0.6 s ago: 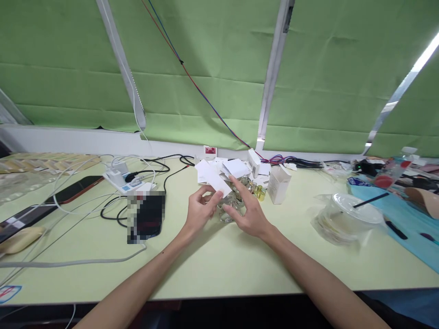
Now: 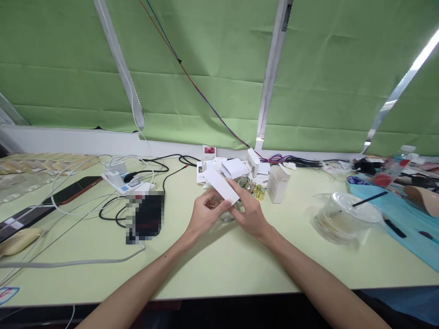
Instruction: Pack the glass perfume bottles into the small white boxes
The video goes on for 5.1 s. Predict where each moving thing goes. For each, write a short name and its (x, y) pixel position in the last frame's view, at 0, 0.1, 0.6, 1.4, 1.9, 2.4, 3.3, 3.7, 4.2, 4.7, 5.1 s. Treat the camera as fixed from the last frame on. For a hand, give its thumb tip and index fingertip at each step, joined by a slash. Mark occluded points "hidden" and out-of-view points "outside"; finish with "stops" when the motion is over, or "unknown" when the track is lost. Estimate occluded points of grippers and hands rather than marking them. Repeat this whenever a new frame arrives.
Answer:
white cardboard box insert: (222, 185) (222, 185) (221, 186) (217, 190) (217, 191) (217, 190) (216, 190) (212, 190) (212, 189) stops
left hand: (231, 199)/(229, 198) (231, 199)/(228, 198) (231, 199)/(228, 194) (219, 194)/(193, 166) (219, 194)/(198, 173) (219, 193)/(196, 174) (218, 192)/(193, 174) (224, 201)/(190, 176) (224, 199)/(193, 176) (225, 198)/(193, 174) (219, 191)/(190, 172)
right hand: (228, 204)/(232, 178) (229, 204)/(232, 178) (232, 203)/(230, 179) (229, 206)/(227, 184) (228, 207)/(226, 185) (228, 206)/(226, 184) (223, 211)/(224, 182) (225, 208)/(223, 184) (228, 203)/(228, 179) stops

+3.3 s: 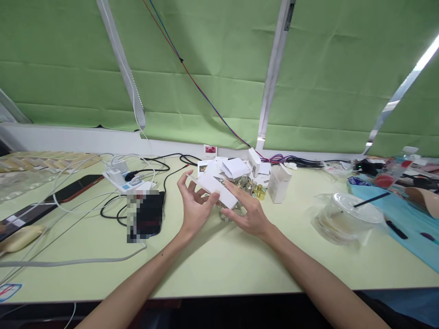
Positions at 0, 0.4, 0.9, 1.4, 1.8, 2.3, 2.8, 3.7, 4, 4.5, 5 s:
left hand: (219, 192)/(194, 174) (226, 200)/(192, 175) (225, 198)/(194, 175) (226, 198)/(195, 173) (220, 190)/(192, 171) (214, 184)/(197, 174) (212, 183)/(203, 176) (215, 184)/(212, 180) stops
right hand: (224, 211)/(226, 182) (226, 207)/(225, 183) (229, 203)/(230, 178) (231, 201)/(229, 180) (229, 202)/(229, 180) (231, 199)/(228, 186) (231, 201)/(230, 183) stops

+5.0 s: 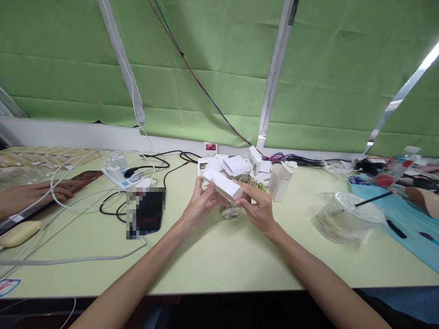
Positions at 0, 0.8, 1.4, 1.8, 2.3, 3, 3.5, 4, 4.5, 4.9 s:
white cardboard box insert: (223, 186) (220, 187) (219, 188) (218, 188) (218, 187) (217, 188) (217, 188) (216, 188) stops
left hand: (216, 180)/(215, 177) (216, 181)/(214, 174) (218, 184)/(215, 173) (217, 183)/(216, 173) (218, 183)/(215, 174) (217, 182)/(209, 180) stops
right hand: (235, 201)/(231, 184) (230, 204)/(230, 184) (231, 203)/(231, 184) (232, 204)/(232, 185) (232, 203)/(231, 185) (229, 205)/(230, 186) (228, 205)/(229, 186) (230, 205)/(228, 186) (228, 207)/(223, 190) (226, 208)/(221, 190)

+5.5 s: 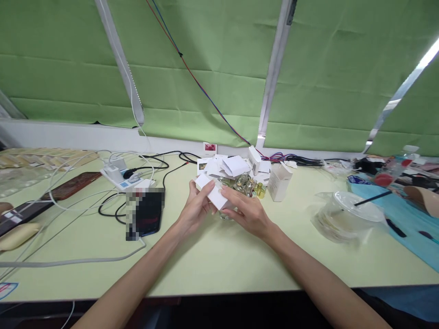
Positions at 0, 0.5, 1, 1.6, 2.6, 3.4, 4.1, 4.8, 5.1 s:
white cardboard box insert: (212, 192) (213, 191) (213, 192) (213, 192) (213, 198) (216, 195) (218, 196) (227, 202) (227, 203)
small white perfume box: (280, 182) (280, 182) (277, 184) (280, 188) (252, 220) (247, 219) (245, 220) (246, 223) (246, 226)
left hand: (217, 182)/(205, 184) (215, 181)/(203, 179) (217, 183)/(200, 177) (217, 183)/(200, 176) (227, 200)/(197, 176) (228, 196)/(202, 174) (233, 202)/(206, 175) (242, 216)/(218, 183) (242, 219)/(219, 183)
right hand: (225, 209)/(220, 190) (235, 201)/(233, 179) (281, 170)/(278, 166) (285, 180)/(284, 168) (248, 230)/(243, 205) (240, 235)/(241, 193) (239, 235)/(240, 191) (241, 235)/(241, 198) (240, 224)/(239, 204)

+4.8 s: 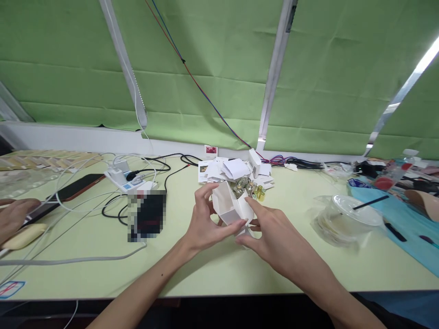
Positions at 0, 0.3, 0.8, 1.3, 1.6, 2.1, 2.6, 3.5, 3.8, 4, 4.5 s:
white cardboard box insert: (227, 205) (227, 206) (231, 209) (238, 213) (240, 215) stops
small white perfume box: (246, 226) (245, 228) (243, 231) (245, 233) (244, 234) stops
left hand: (241, 219)/(218, 186) (241, 222)/(220, 186) (244, 229)/(226, 189) (249, 233)/(235, 194) (250, 235)/(238, 197) (248, 232)/(237, 202) (245, 228)/(236, 209) stops
right hand: (240, 237)/(241, 200) (239, 226)/(238, 207) (247, 200)/(254, 217) (243, 198)/(259, 216) (242, 200)/(260, 216) (242, 206)/(258, 216) (245, 214)/(259, 217) (245, 216)/(256, 218) stops

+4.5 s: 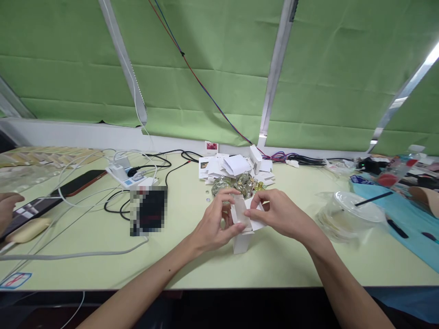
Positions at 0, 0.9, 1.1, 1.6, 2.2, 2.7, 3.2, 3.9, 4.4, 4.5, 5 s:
white cardboard box insert: (240, 213) (241, 214) (241, 214) (243, 214) (244, 216) (246, 217) (252, 210) (248, 205) hidden hidden hidden
small white perfume box: (244, 232) (244, 233) (244, 232) (245, 233) (246, 233) (248, 234) (250, 221) (238, 208) (224, 184) (224, 183) (227, 187)
left hand: (245, 225)/(235, 207) (246, 227)/(236, 209) (246, 226)/(236, 208) (244, 230)/(237, 207) (246, 233)/(241, 210) (250, 239)/(246, 211) (254, 251)/(239, 193) (236, 224)/(226, 190) (224, 196)/(211, 176) (224, 195)/(212, 176) (223, 196)/(215, 178)
right hand: (245, 212)/(255, 216) (246, 213)/(255, 217) (246, 213)/(256, 217) (246, 213)/(257, 218) (247, 214)/(257, 217) (249, 215)/(258, 218) (256, 208)/(267, 213) (252, 197)/(254, 194) (246, 189)/(246, 187) (244, 190)/(244, 188) (240, 191)/(241, 190)

